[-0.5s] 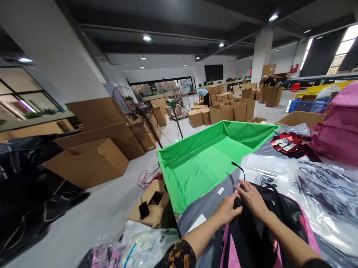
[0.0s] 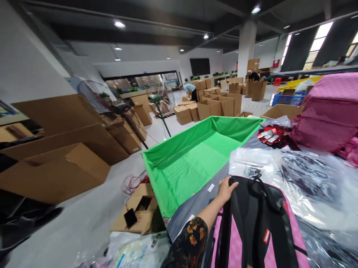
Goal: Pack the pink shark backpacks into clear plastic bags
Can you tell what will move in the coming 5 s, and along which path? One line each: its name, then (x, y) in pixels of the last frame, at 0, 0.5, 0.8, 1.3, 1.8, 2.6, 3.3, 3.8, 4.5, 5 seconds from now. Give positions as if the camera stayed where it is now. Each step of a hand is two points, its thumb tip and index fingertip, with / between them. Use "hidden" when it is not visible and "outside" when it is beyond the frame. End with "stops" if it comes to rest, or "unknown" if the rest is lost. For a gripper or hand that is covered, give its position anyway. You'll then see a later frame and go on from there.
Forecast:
pink and black shark backpack: (257, 227) (258, 223) (255, 224) (270, 232) outside (242, 214) (247, 222) (251, 230) (247, 217) (249, 223)
left hand: (236, 184)/(232, 184) (253, 190)/(248, 183) (263, 195)/(259, 193) (277, 209)/(264, 194) (306, 238)/(289, 235) (263, 224)/(264, 220) (262, 200)/(259, 194) (261, 181)/(255, 181) (237, 177)/(227, 165) (233, 192)/(235, 186)

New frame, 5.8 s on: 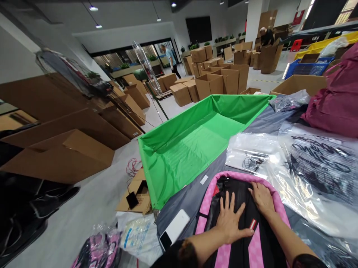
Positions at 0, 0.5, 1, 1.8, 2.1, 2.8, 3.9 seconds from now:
pink and black shark backpack: (245, 227) (248, 226) (248, 255) (246, 237) (246, 239) (238, 256) outside
left hand: (255, 236)/(246, 202) (255, 230)/(247, 201) (256, 223)/(247, 199) outside outside outside outside
right hand: (251, 189)/(249, 185) (267, 185)/(263, 180) outside/(244, 256) outside/(240, 257) outside outside/(261, 262) unknown

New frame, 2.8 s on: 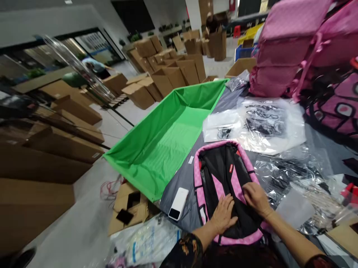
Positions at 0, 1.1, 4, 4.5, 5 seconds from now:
pink and black shark backpack: (228, 192) (224, 230) stops
clear plastic bag: (288, 173) (292, 187) (213, 189) (214, 196) (216, 200)
left hand: (236, 216)/(236, 202) (255, 210)/(272, 202) (216, 248)/(214, 227) (208, 246)/(211, 248) (203, 262)/(189, 241)
right hand: (245, 190)/(241, 187) (299, 155)/(290, 149) (231, 229)/(223, 232) (213, 261)/(216, 245) (206, 209)/(212, 209)

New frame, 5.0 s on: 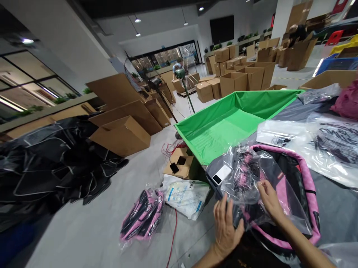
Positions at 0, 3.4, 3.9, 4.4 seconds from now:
pink and black shark backpack: (277, 195) hidden (287, 185) (287, 185)
clear plastic bag: (258, 186) hidden (285, 190) (285, 193)
dark red hang tags with barcode label: hidden hidden (306, 266) outside
translucent white wrapping sheet: (338, 255) hidden outside (323, 261)

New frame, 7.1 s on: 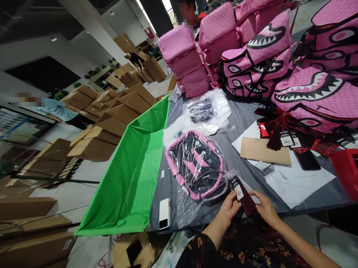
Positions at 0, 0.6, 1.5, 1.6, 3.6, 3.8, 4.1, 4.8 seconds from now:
pink and black shark backpack: (196, 165) (196, 165) (196, 165) (196, 165) (198, 161) (199, 162) (201, 163) (207, 167)
clear plastic bag: (195, 173) (195, 173) (195, 173) (195, 173) hidden (195, 157) (200, 163) (214, 178)
translucent white wrapping sheet: (246, 188) (251, 193) (247, 189) (249, 190) hidden hidden hidden hidden
right hand: (249, 203)/(246, 197) (258, 195)/(260, 199) (252, 197)/(251, 197) (253, 199)/(250, 197) (219, 159)/(213, 157) unknown

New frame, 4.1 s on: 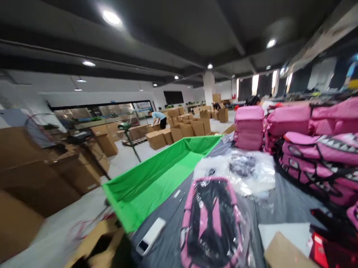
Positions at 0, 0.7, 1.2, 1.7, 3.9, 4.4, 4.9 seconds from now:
pink and black shark backpack: (214, 217) (217, 226) (216, 227) (205, 215) (204, 219) stops
clear plastic bag: (215, 215) (221, 252) (220, 241) (212, 236) (207, 241) (205, 244) (206, 240)

